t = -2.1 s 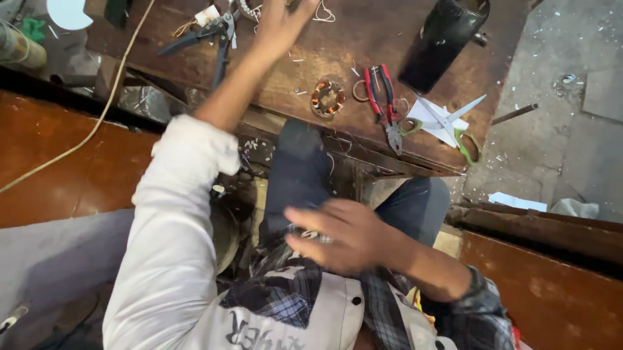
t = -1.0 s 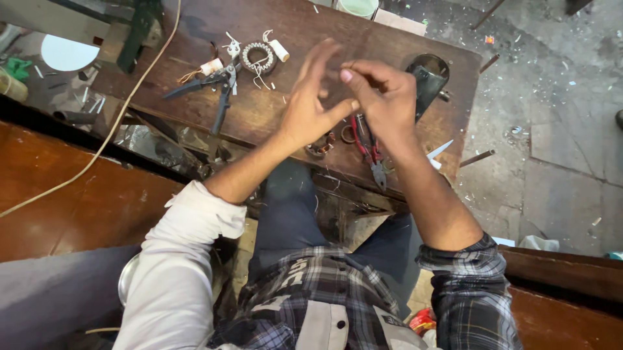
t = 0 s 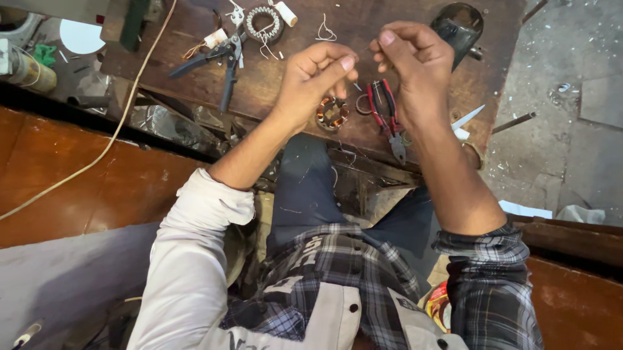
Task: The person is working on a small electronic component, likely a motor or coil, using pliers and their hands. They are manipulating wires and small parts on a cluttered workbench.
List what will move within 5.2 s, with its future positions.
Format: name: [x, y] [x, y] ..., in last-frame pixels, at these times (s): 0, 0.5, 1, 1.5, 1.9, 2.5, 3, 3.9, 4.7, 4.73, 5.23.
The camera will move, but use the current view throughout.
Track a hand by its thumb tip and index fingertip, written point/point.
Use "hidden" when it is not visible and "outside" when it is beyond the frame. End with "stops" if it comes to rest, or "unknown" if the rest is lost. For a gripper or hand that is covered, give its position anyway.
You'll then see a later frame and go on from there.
thin copper wire: [366, 52] [365, 61] [361, 50] [364, 83] [340, 105] [337, 134] [337, 126] [378, 85] [389, 87] [391, 83] hidden
left hand: [348, 63]/[354, 60] [349, 78]/[354, 68] [322, 52]/[346, 40] [300, 54]/[342, 37] [312, 74]/[335, 35] [305, 71]/[339, 28] [312, 63]/[340, 21] [318, 66]/[354, 19] [323, 88]/[357, 12] [325, 98]/[358, 13] [286, 109]/[351, 81]
right hand: [386, 39]/[385, 31] [382, 53]/[382, 44] [380, 51]/[382, 42] [383, 84]/[384, 79] [358, 112]/[364, 113] [350, 138]/[352, 139] [351, 135]/[354, 131] [390, 87]/[396, 80] [399, 94]/[402, 88] [403, 86]/[407, 79] [352, 107]/[391, 49]

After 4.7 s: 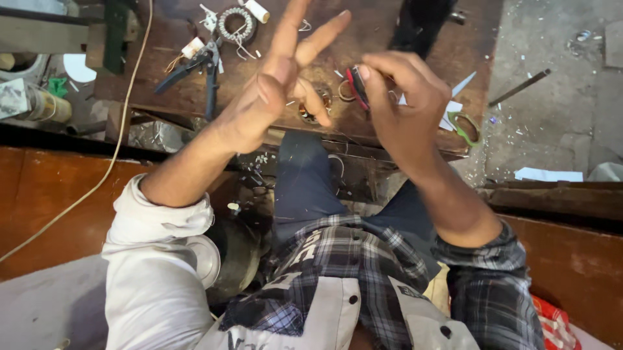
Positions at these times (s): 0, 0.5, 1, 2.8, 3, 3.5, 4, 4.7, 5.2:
thin copper wire: [346, 66] hidden hidden hidden hidden [382, 139] [356, 150] [348, 143] [347, 150]
left hand: [259, 93]/outside [218, 109]/[301, 69] [307, 146]/[285, 103] [284, 165]/[300, 156] [334, 156]/[322, 131] [304, 122]/[310, 103] [308, 167]/[299, 153] [365, 154]/[376, 157] [370, 169]/[374, 162]
right hand: [366, 66]/[368, 58] [328, 94]/[359, 27] [342, 44]/[337, 39] unknown

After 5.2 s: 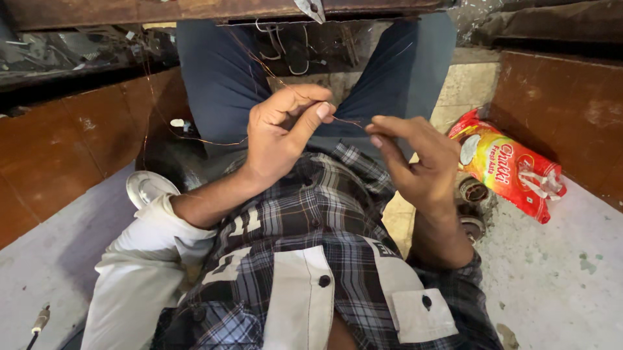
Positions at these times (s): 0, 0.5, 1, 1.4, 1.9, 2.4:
thin copper wire: [282, 87] [274, 85] [310, 79] [311, 73] [356, 114] [345, 113]
left hand: [324, 110]/[328, 95] [322, 119]/[329, 102] [226, 85]/[263, 66] [141, 114]/[144, 90] [338, 117]/[344, 93] [323, 117]/[334, 107]
right hand: [375, 136]/[380, 118] [360, 111]/[363, 103] [385, 136]/[389, 132] [400, 130]/[403, 128] [394, 132]/[396, 130] [381, 126]/[386, 121]

